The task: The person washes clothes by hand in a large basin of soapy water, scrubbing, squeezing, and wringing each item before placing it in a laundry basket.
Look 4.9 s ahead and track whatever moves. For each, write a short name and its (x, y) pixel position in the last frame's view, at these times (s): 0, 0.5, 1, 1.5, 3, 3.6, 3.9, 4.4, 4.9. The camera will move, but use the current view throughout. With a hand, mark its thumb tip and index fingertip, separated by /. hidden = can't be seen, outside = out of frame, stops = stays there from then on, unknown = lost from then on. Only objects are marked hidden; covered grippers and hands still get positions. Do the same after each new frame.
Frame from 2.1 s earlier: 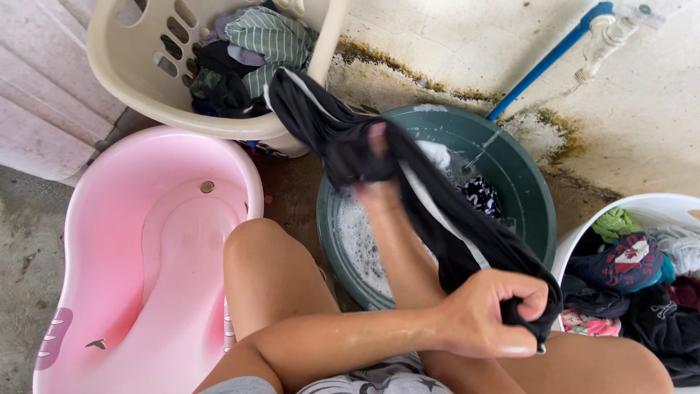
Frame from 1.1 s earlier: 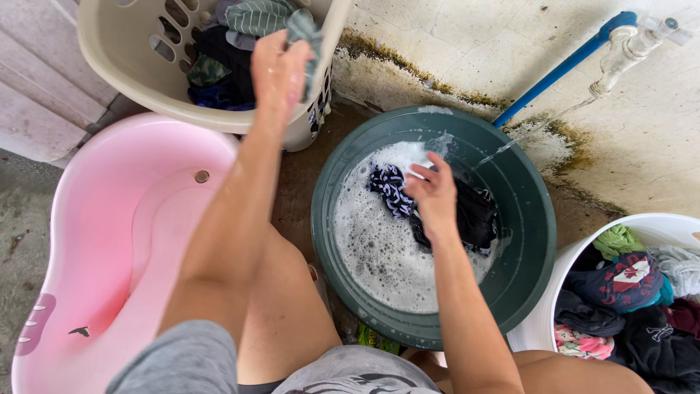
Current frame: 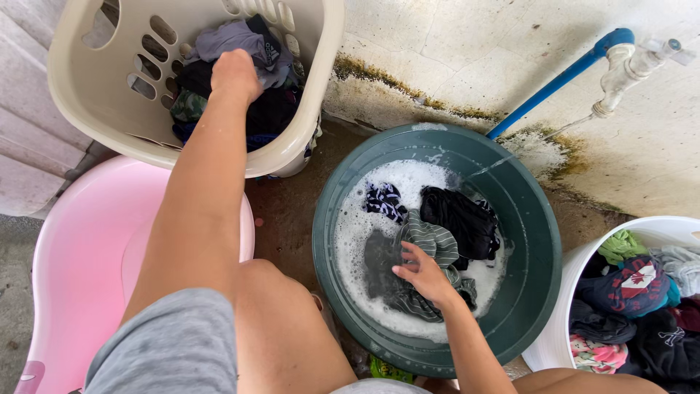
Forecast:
gray-purple underwear with dark waistband: (241, 46) (350, 184) (377, 279) (381, 251) (398, 294) (399, 229) (373, 226) (385, 239) (395, 279)
left hand: (255, 78)/(248, 70) (433, 220)/(440, 219) (370, 302)/(369, 295) (371, 261)/(348, 226) (392, 245)/(405, 252) (359, 229)/(356, 202) (374, 262)/(379, 240) (374, 255)/(372, 241) (365, 286)/(368, 278)
right hand: (396, 267)/(404, 241) (446, 208)/(404, 195) (428, 273)/(466, 263) (400, 275)/(412, 252) (382, 264)/(386, 267) (416, 234)/(423, 216) (399, 292)/(391, 269) (414, 275)/(417, 259) (395, 315)/(400, 308)

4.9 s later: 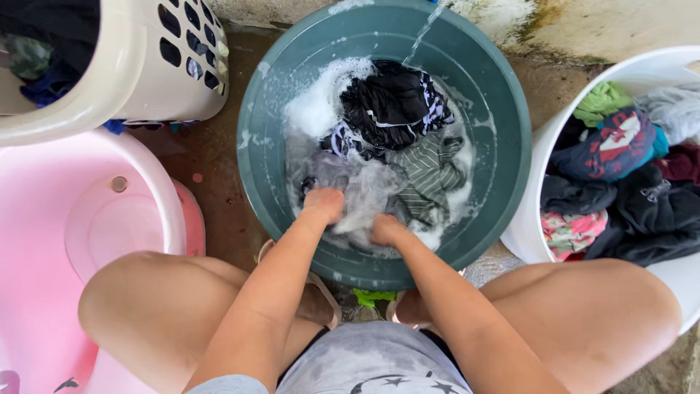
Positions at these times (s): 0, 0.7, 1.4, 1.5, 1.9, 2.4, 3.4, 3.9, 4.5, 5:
gray-purple underwear with dark waistband: (352, 195) (432, 231) (411, 171) (404, 173) (660, 123) (682, 174) stops
black and white patterned shorts: (342, 140) (342, 140) (342, 140) (342, 140) (325, 138) (387, 160) (385, 60) (350, 134) (345, 151) (365, 153)
left hand: (334, 208)/(337, 199) (393, 205)/(394, 157) (398, 139)/(388, 138) (397, 148)/(385, 142) (332, 198)/(327, 167) (394, 160)/(390, 166) (362, 156)/(338, 128) (341, 145)/(342, 110) (326, 182)/(319, 136) (316, 129)/(304, 126)
right hand: (371, 228)/(376, 220) (462, 152)/(434, 143) (403, 131)/(397, 130) (396, 136)/(388, 136) (648, 173)/(618, 157) (362, 210)/(372, 163) unknown

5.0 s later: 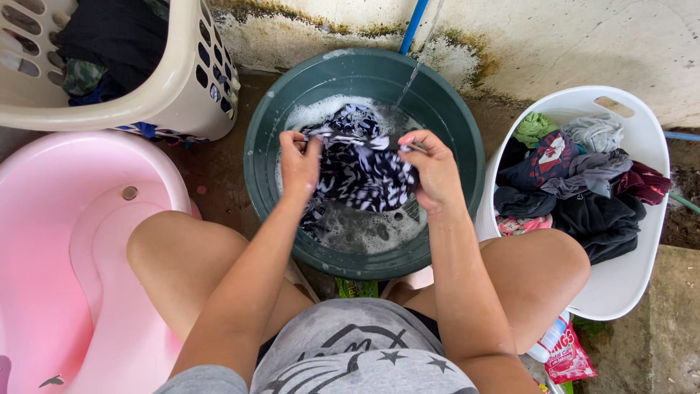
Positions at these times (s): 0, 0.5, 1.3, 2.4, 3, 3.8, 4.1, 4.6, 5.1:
black and white patterned shorts: (359, 166) (373, 101) (358, 161) (361, 158) (424, 80) (365, 129) (349, 180) (355, 181) (407, 156)
left hand: (318, 149)/(308, 146) (312, 83)/(304, 45) (335, 181)/(340, 166) (331, 174)/(329, 125) (423, 60)/(427, 39) (305, 151)/(288, 126) (322, 189)/(308, 147) (366, 165)/(369, 149) (374, 146)/(391, 139)
right hand: (397, 156)/(402, 141) (451, 97)/(443, 87) (380, 177)/(380, 169) (400, 157)/(396, 138) (337, 153)/(354, 144) (391, 91)/(393, 57) (350, 213)/(353, 195) (381, 183)/(374, 167) (457, 150)/(422, 129)

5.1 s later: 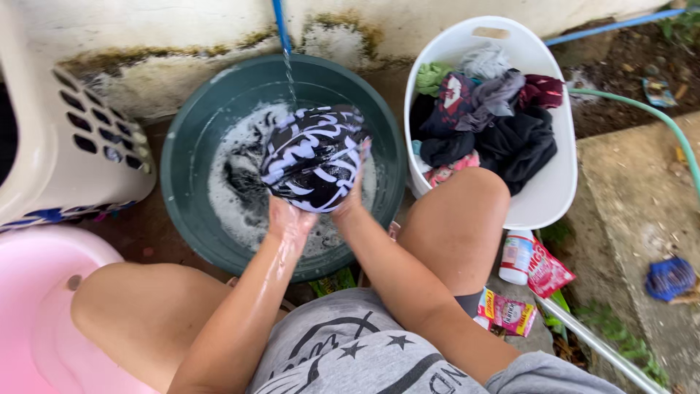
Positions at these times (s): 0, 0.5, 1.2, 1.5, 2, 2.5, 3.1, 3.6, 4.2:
black and white patterned shorts: (314, 159) (309, 190) (306, 166) (307, 165) (308, 174) (289, 182) (295, 183) (305, 218) (389, 106)
left hand: (282, 160)/(298, 147) (263, 179)/(297, 167) (269, 153)/(272, 137) (274, 162)/(268, 151) (259, 173)/(274, 167) (260, 167)/(249, 157) (283, 177)/(264, 169) (345, 255)/(349, 244) (276, 169)/(245, 128)
right hand: (363, 135)/(328, 128) (332, 156)/(309, 145) (340, 148)/(318, 142) (344, 153)/(320, 153) (330, 157)/(328, 153) (330, 169)/(321, 175) (331, 159)/(306, 165) (285, 215)/(300, 215) (432, 111)/(425, 110)

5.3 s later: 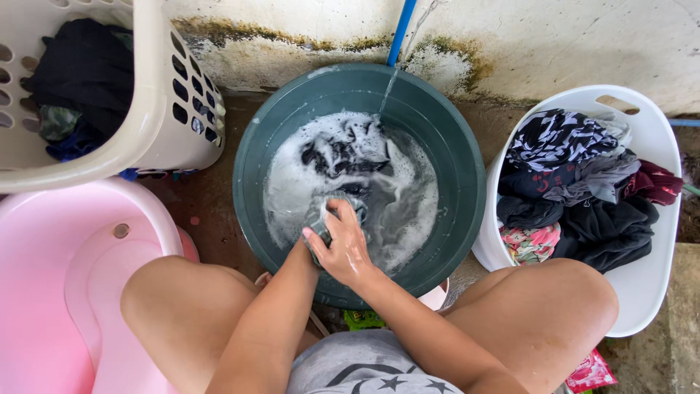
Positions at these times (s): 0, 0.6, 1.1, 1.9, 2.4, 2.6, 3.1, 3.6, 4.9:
black garment with white stripe: (345, 155) (345, 155) (345, 155) (345, 155) (345, 155) (345, 155) (345, 155) (345, 155) (360, 248)
green garment with thin white stripes: (334, 219) (352, 183) (331, 193) (369, 201) (341, 187) (351, 207) (360, 222) (584, 159) (573, 196)
left hand: (336, 192)/(347, 194) (297, 175)/(294, 169) (322, 256)/(329, 214) (357, 197)/(358, 176) (308, 169)/(340, 160) (328, 180)/(346, 159) (368, 205)/(378, 187) (341, 167)/(342, 170) (335, 196)/(353, 196)
right hand: (312, 227)/(326, 214) (422, 174)/(431, 164) (347, 268)/(352, 257) (415, 179)/(377, 175) (323, 217)/(332, 211) (365, 193)/(360, 192) (364, 202)/(345, 207) (614, 200)/(600, 173) (375, 179)/(383, 177)

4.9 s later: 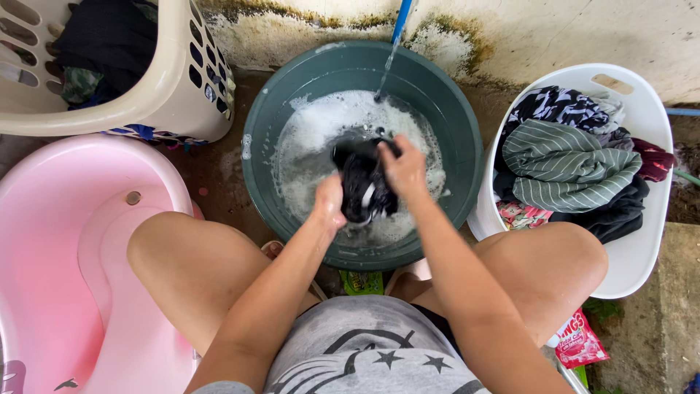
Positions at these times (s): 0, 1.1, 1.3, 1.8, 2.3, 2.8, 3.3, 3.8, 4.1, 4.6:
black garment with white stripe: (366, 181) (338, 152) (344, 125) (347, 143) (346, 185) (389, 157) (378, 148) (394, 171) (352, 176) (366, 164)
left hand: (341, 164)/(359, 166) (327, 198)/(341, 172) (322, 177)/(326, 158) (331, 172)/(326, 156) (347, 219)/(337, 211) (338, 179)/(347, 150) (324, 128)/(354, 123) (335, 159)/(363, 167) (313, 140)/(348, 142) (336, 136)/(348, 137)
right hand: (381, 146)/(389, 146) (385, 211)/(387, 197) (373, 176)/(387, 159) (383, 202)/(381, 188) (383, 247)/(388, 226) (419, 132)/(405, 120) (385, 125)/(372, 115) (404, 141)/(390, 137) (339, 180)/(346, 158) (398, 139)/(384, 127)

